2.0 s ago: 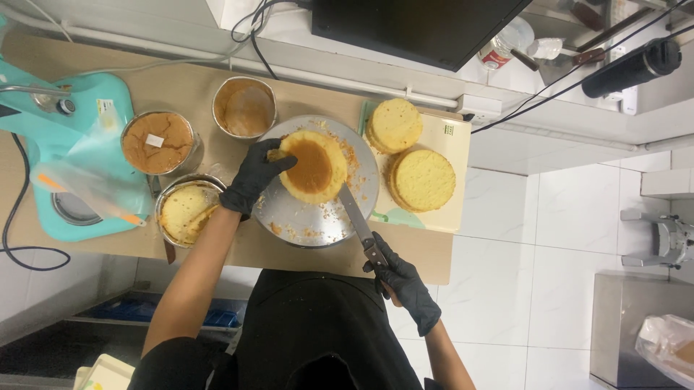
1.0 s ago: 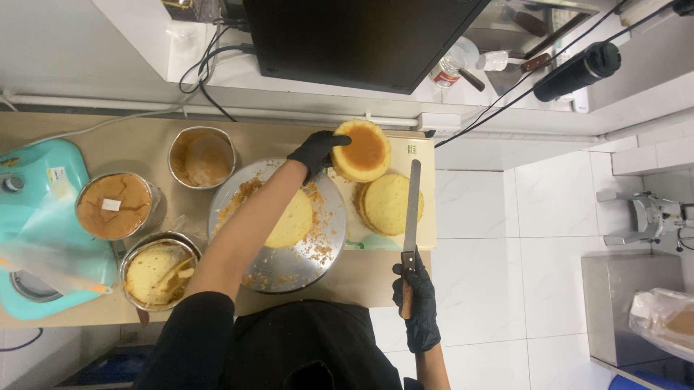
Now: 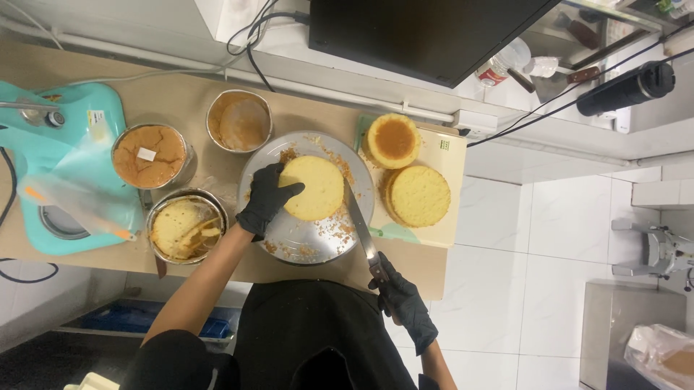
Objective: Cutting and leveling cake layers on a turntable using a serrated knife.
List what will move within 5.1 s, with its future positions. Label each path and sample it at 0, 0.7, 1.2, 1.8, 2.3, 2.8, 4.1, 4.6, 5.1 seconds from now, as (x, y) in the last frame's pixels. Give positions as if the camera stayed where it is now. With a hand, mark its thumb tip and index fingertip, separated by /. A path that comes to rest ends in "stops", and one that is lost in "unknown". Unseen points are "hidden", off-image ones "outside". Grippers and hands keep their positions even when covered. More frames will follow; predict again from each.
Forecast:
long serrated knife with wooden handle: (369, 248) (374, 242) (364, 243) (364, 251) (365, 263) (363, 261) (355, 250) (353, 254) (355, 264)
sponge cake layer with golden crust: (311, 187) (313, 201) (313, 203) (314, 202) (315, 199) (319, 194) stops
left hand: (300, 189)/(280, 168) (321, 254)/(327, 193) (337, 217)/(333, 174) (343, 210)/(330, 166) (325, 209)/(312, 165) (321, 225)/(312, 178) (311, 226)/(304, 194) (306, 225)/(309, 201) (304, 227)/(300, 197)
right hand: (381, 282)/(380, 258) (387, 284)/(382, 252) (377, 283)/(375, 255) (380, 290)/(376, 265) (382, 303)/(379, 275) (379, 299)/(375, 278) (372, 287)/(368, 260) (371, 287)/(366, 259) (373, 300)/(370, 271)

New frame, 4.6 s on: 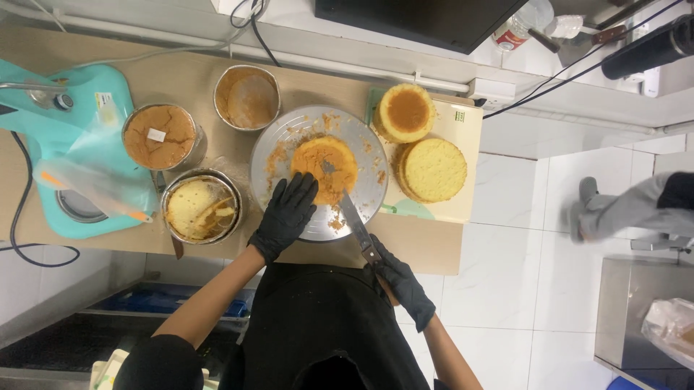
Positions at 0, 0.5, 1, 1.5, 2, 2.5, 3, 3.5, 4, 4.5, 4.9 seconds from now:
long serrated knife with wooden handle: (361, 234) (364, 243) (365, 248) (357, 238) (358, 226) (354, 229) (353, 239) (367, 213) (358, 210) (345, 209) (423, 199)
sponge cake layer with golden crust: (324, 169) (324, 168) (324, 171) (321, 169) (322, 167) (320, 168) (316, 173) (329, 171) (309, 157) (290, 153) (361, 114)
left hand: (313, 205)/(315, 181) (311, 207)/(305, 176) (310, 206)/(298, 172) (313, 214)/(304, 183) (315, 205)/(303, 171) (324, 213)/(315, 181) (300, 200)/(273, 171) (314, 178)/(300, 163) (316, 177)/(296, 141) (281, 155)/(274, 139) (342, 110)/(347, 106)
right hand: (380, 266)/(375, 238) (382, 279)/(378, 250) (382, 280)/(377, 253) (374, 272)/(369, 244) (377, 260)/(372, 233) (372, 265)/(368, 238) (375, 269)/(368, 244) (380, 262)/(380, 228) (368, 265)/(371, 229) (361, 270)/(358, 237) (406, 257)/(418, 228)

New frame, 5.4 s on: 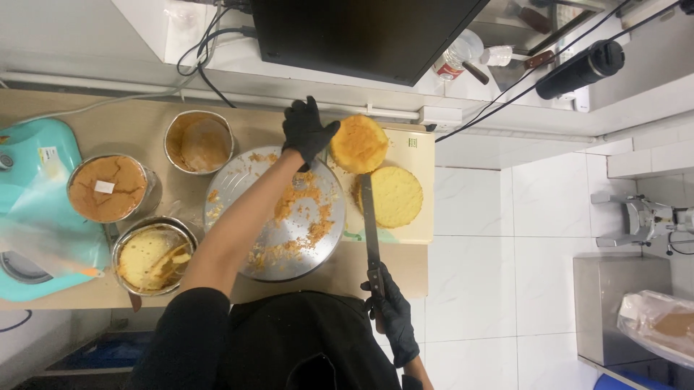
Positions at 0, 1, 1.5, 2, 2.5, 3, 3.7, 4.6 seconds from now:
long serrated knife with wooden handle: (372, 244) (327, 243) (322, 240) (296, 249) (240, 262) (169, 246) (189, 259) (349, 239)
pile of cake crumbs: (304, 213) (282, 207) (283, 219) (271, 231) (211, 242) (143, 253) (149, 253) (149, 253)
left hand: (339, 126)/(308, 97) (231, 261)/(273, 260) (260, 253)/(290, 249) (256, 252)/(281, 243) (192, 236)/(199, 217) (105, 255)/(118, 238) (134, 241)/(98, 228) (215, 245)/(245, 240)
right hand: (378, 295)/(381, 263) (347, 279)/(343, 255) (338, 274)/(335, 252) (315, 284)/(312, 258) (265, 285)/(259, 261) (219, 277)/(194, 256) (240, 285)/(217, 267) (364, 276)/(365, 254)

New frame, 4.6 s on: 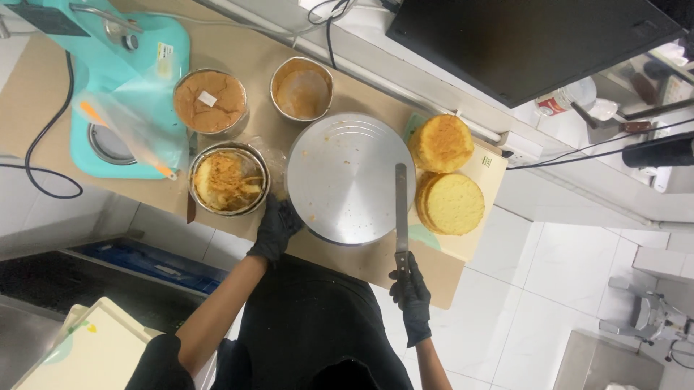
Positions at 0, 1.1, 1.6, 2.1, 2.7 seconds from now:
long serrated knife with wooden handle: (401, 235) (338, 225) (259, 206) (274, 184) (381, 209)
left hand: (271, 194)/(297, 200) (314, 218)/(334, 218) (214, 175)/(223, 158) (193, 129)/(184, 134) (217, 93)/(223, 107)
right hand: (405, 274)/(411, 255) (350, 262)/(352, 241) (291, 246)/(287, 222) (305, 236)/(303, 210) (374, 253)/(385, 230)

